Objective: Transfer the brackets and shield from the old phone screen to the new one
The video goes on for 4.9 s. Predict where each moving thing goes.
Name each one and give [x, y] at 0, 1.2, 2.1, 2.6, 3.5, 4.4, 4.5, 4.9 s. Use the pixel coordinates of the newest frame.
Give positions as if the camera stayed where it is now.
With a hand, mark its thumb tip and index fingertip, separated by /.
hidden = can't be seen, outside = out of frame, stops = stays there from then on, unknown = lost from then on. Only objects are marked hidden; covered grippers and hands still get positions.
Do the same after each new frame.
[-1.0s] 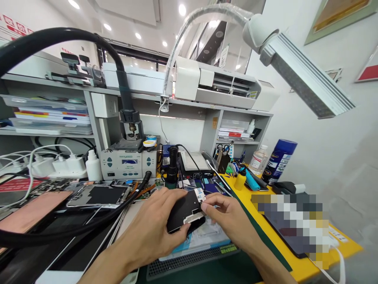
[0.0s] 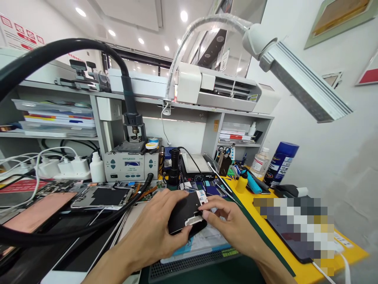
left hand: [183, 224]/[189, 198] [185, 226]/[193, 200] [189, 226]/[198, 202] [189, 225]/[197, 202] [189, 224]/[198, 201] [190, 224]/[195, 197] [190, 223]/[194, 197] [188, 222]/[190, 193]
right hand: [202, 212]/[197, 212] [204, 216]/[205, 217] [203, 217]/[207, 217] [202, 216]/[206, 217] [202, 216]/[204, 219] [210, 211]/[209, 208] [210, 215]/[208, 205] [202, 215]/[202, 191]

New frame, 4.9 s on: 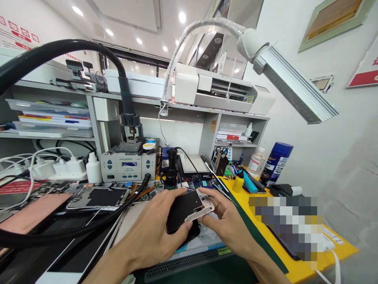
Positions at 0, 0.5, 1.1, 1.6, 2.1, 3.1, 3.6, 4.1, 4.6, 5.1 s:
metal shield plate with black film: [185, 210] [184, 210] [183, 211] [176, 196] [169, 194] [155, 201] [147, 209] stops
black phone screen with flex cables: [190, 234] [190, 234] [190, 234] [190, 234] [190, 234] [190, 234] [177, 243] [189, 273] [203, 269] [198, 182]
left hand: [184, 221]/[186, 193] [184, 220]/[186, 193] [184, 220]/[186, 194] [180, 199]/[177, 185] [174, 192]/[170, 181] [164, 206]/[158, 191] [165, 269]/[166, 216] outside/[164, 224] [153, 251]/[195, 202] [185, 185]/[183, 191]
right hand: [198, 214]/[198, 190] [201, 213]/[196, 194] [200, 213]/[196, 196] [203, 212]/[200, 189] [209, 206]/[199, 193] [204, 207]/[198, 205] [206, 205]/[200, 201] [207, 214]/[196, 202] [195, 232]/[200, 234] [194, 185]/[191, 182]

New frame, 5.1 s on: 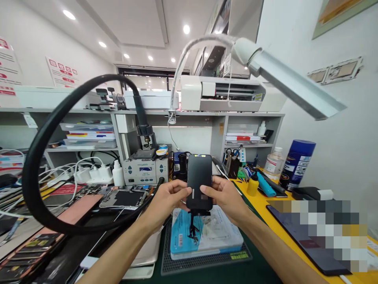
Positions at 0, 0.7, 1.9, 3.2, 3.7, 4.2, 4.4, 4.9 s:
black phone screen with flex cables: [200, 182] [215, 172] [201, 194] [196, 194] [197, 191] [198, 192] [198, 191] [207, 180]
left hand: [193, 187]/[192, 192] [198, 209]/[200, 208] [188, 193]/[189, 198] [196, 207]/[200, 190] [199, 214]/[201, 191] [194, 207]/[199, 186] [192, 202]/[199, 190] [168, 210]/[167, 196]
right hand: [201, 186]/[198, 184] [214, 179]/[213, 175] [202, 190]/[198, 192] [200, 208]/[192, 200] [197, 207]/[194, 203] [210, 188]/[211, 183] [206, 190]/[207, 194] [212, 180]/[215, 182]

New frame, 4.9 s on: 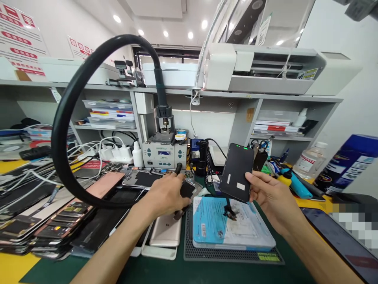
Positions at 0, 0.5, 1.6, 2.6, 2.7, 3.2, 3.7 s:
metal shield plate with black film: [185, 192] [186, 189] [199, 168] [157, 169] [155, 170] [192, 158] [195, 155]
black phone screen with flex cables: [237, 173] [232, 175] [234, 175] [231, 181] [231, 181] [231, 178] [231, 178]
left hand: [190, 197]/[187, 183] [184, 195]/[180, 190] [191, 172]/[194, 173] [186, 168]/[170, 181] [186, 168]/[169, 182] [188, 160]/[185, 166] [195, 164]/[187, 173]
right hand: [245, 173]/[246, 176] [242, 175]/[243, 179] [245, 177]/[242, 179] [240, 183]/[239, 180] [240, 183]/[240, 180] [241, 178]/[240, 179] [240, 177]/[239, 179]

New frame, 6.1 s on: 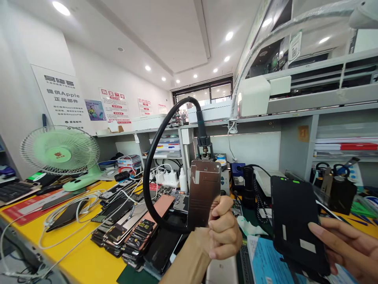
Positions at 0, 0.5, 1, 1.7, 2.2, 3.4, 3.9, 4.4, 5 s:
metal shield plate with black film: [204, 194] [215, 196] [241, 203] [247, 204] [220, 197] [253, 208] [252, 208] [250, 208] [252, 211]
black phone screen with flex cables: hidden [293, 222] [299, 221] [299, 230] [294, 242] [311, 240] stops
left hand: [219, 191]/[216, 213] [231, 194]/[224, 207] [230, 196]/[226, 207] [234, 199]/[229, 212] [241, 203]/[230, 214] [240, 198]/[236, 214] [237, 198]/[237, 214] [235, 199]/[235, 214] [233, 201]/[234, 216]

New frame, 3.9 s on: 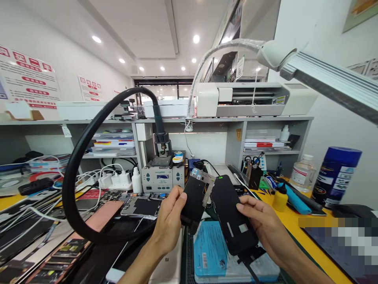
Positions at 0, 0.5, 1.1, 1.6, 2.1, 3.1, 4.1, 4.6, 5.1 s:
metal shield plate with black film: [196, 199] [194, 199] [195, 201] [195, 202] [196, 201] [196, 201] [175, 221] hidden hidden
black phone screen with flex cables: [233, 214] [234, 212] [234, 213] [234, 213] [234, 213] [234, 213] [225, 204] [222, 209] [222, 209]
left hand: [184, 192]/[183, 207] [182, 193]/[181, 208] [180, 195]/[180, 209] [181, 195]/[181, 209] [181, 196]/[181, 210] [182, 195]/[182, 209] [177, 201]/[174, 209] [217, 219]/[213, 225] [216, 220]/[209, 230]
right hand: [237, 202]/[237, 202] [239, 202]/[239, 202] [238, 201]/[237, 203] [239, 202]/[238, 202] [239, 202]/[237, 203] [238, 202]/[237, 204] [234, 201]/[234, 201] [231, 212]/[230, 213] [231, 214]/[231, 215]

